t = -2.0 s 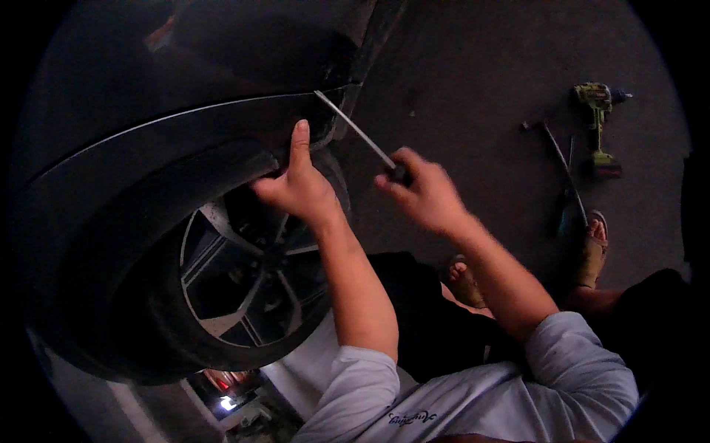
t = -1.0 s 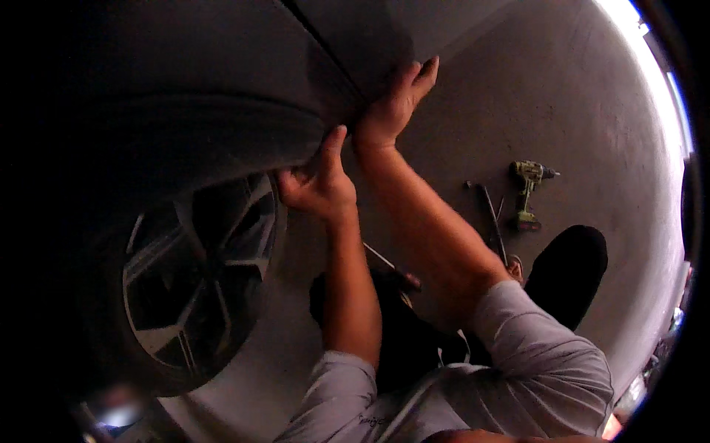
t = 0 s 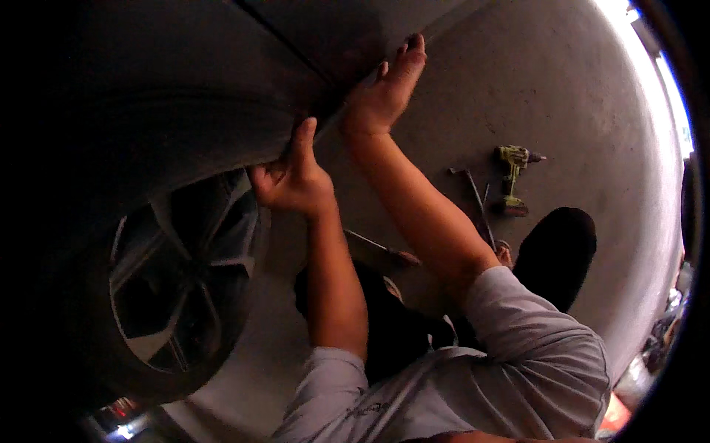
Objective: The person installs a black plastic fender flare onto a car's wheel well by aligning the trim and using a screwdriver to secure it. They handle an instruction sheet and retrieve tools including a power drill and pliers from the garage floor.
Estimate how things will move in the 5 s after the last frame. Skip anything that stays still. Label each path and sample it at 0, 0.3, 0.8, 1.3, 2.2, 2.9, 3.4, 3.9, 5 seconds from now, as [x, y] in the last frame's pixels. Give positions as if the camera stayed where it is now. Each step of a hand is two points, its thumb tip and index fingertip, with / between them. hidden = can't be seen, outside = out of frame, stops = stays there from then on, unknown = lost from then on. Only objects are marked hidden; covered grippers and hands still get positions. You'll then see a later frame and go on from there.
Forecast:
left hand: [293, 108]/[270, 114] [283, 118]/[264, 120] [282, 136]/[261, 135] [273, 156]/[262, 156] [306, 108]/[284, 106] [311, 72]/[293, 78] [319, 105]/[288, 93] [300, 125]/[331, 82] [389, 34]/outside
right hand: [420, 54]/[421, 34] [457, 136]/[452, 100] [446, 141]/[450, 97] [425, 158]/[436, 115] [428, 101]/[434, 66] [366, 38]/[397, 26] [405, 172]/[420, 156] [393, 199]/[403, 179] [386, 221]/[384, 204]

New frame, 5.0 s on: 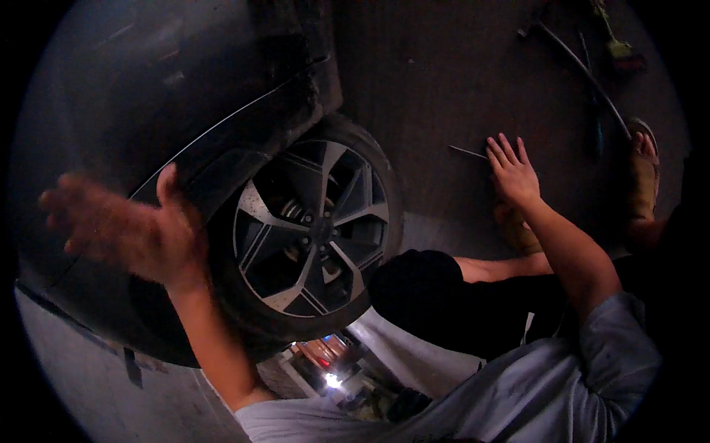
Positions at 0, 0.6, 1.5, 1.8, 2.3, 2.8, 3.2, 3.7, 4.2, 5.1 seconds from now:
long screwdriver with dark handle: [480, 156] [480, 156] [480, 156] [480, 156] [480, 156] [468, 105] [323, 38] [324, 39] [300, 10] [513, 127]
left hand: [191, 162]/[81, 164] [205, 59]/[152, 21] [193, 158]/[191, 164] [191, 157]/[188, 161] [193, 154]/[191, 160] [296, 49]/[247, 124] [290, 43]/[249, 124] [286, 42]/[246, 122] [286, 42]/[245, 126] [288, 81]/[272, 114]
right hand: [499, 170]/[492, 148] [503, 179]/[493, 134] outside [213, 24]/outside [311, 1]/outside [499, 121]/[495, 105] [406, 31]/[382, 12] [392, 36]/[374, 16] outside [534, 142]/[525, 125]

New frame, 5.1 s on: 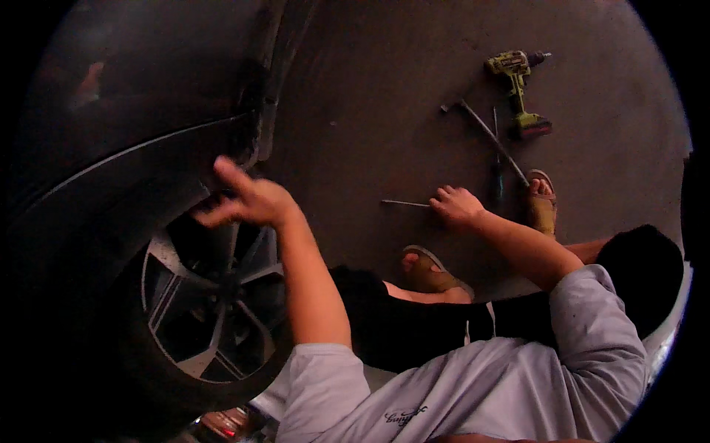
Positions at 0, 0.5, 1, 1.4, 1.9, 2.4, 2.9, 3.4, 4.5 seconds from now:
long screwdriver with dark handle: [424, 205] [412, 195] stops
left hand: [242, 152]/[209, 185] [292, 166]/[300, 130] [351, 194]/[366, 172] [258, 160]/[250, 159] [261, 133]/[262, 135] [149, 197]/[145, 181] [138, 213]/[137, 200] [143, 215]/[141, 206] [201, 163]/[187, 186]
right hand: [444, 217]/[436, 203] [430, 201]/[424, 181] [435, 199]/[427, 180] [437, 194]/[427, 178] [462, 191]/[450, 177] [389, 102]/[374, 114] [320, 90]/[296, 97] [308, 88]/[286, 91] [427, 207]/[423, 196]

